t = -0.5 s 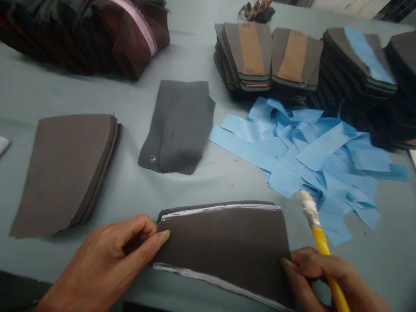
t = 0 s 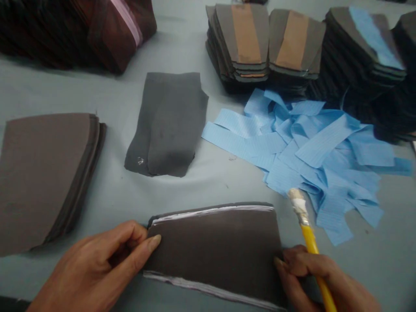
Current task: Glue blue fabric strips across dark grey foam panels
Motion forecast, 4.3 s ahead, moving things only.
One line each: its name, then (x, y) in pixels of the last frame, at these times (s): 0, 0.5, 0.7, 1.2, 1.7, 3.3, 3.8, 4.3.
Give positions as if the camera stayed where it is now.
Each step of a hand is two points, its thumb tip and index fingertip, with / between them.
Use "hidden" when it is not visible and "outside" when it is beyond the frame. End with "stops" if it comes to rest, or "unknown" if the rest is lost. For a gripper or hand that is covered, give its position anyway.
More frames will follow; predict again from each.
yellow-handled glue brush: hidden (320, 264) (320, 264) (321, 264) (325, 270) (335, 276) (348, 281) (362, 287)
dark grey foam panel with glued edges: (218, 252) (217, 246) (218, 250) (217, 255) (220, 268) (218, 272) (219, 275) (218, 271)

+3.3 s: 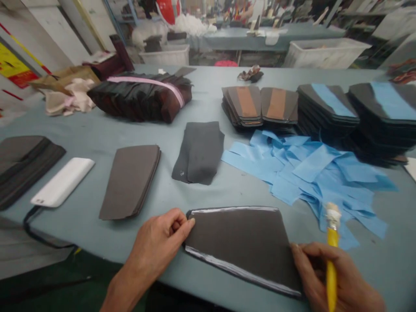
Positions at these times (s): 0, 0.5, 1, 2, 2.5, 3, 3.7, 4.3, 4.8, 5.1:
yellow-handled glue brush: (332, 257) (340, 258) (349, 259) (336, 257) (317, 247) (299, 236) (301, 242) (301, 251) stops
left hand: (195, 217)/(182, 237) (186, 210)/(177, 229) (187, 210)/(179, 227) (187, 207)/(180, 223) (196, 164)/(183, 154) (206, 159)/(187, 145) (196, 150)/(191, 153) stops

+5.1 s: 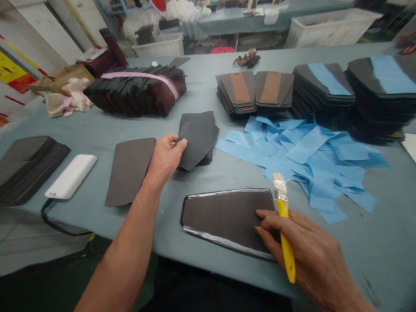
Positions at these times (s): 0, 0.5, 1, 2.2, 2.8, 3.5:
yellow-handled glue brush: (284, 224) (285, 224) (285, 224) hidden (304, 223) (323, 245)
left hand: (189, 140)/(185, 144) (188, 144)/(185, 149) (187, 148)/(185, 152) (184, 151)/(182, 146) (213, 226)/(224, 225) (218, 233)/(224, 214)

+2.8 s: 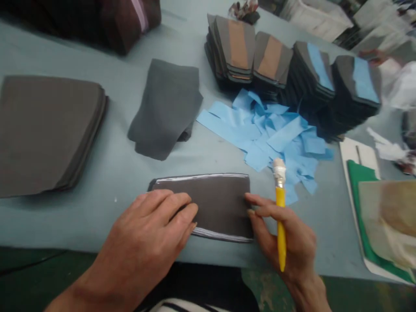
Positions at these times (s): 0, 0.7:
yellow-handled glue brush: (281, 212) (290, 230)
left hand: (188, 221)/(200, 216) (192, 226)/(200, 203)
right hand: (254, 209)/(255, 217) (263, 220)/(265, 224)

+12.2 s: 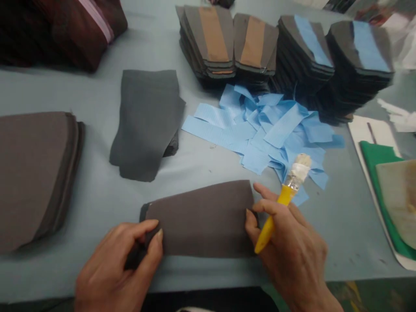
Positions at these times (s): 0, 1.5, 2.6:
yellow-handled glue brush: (283, 201) (264, 210) (253, 202)
right hand: (256, 208)/(254, 211) (249, 215)/(242, 218) (233, 210)/(228, 205)

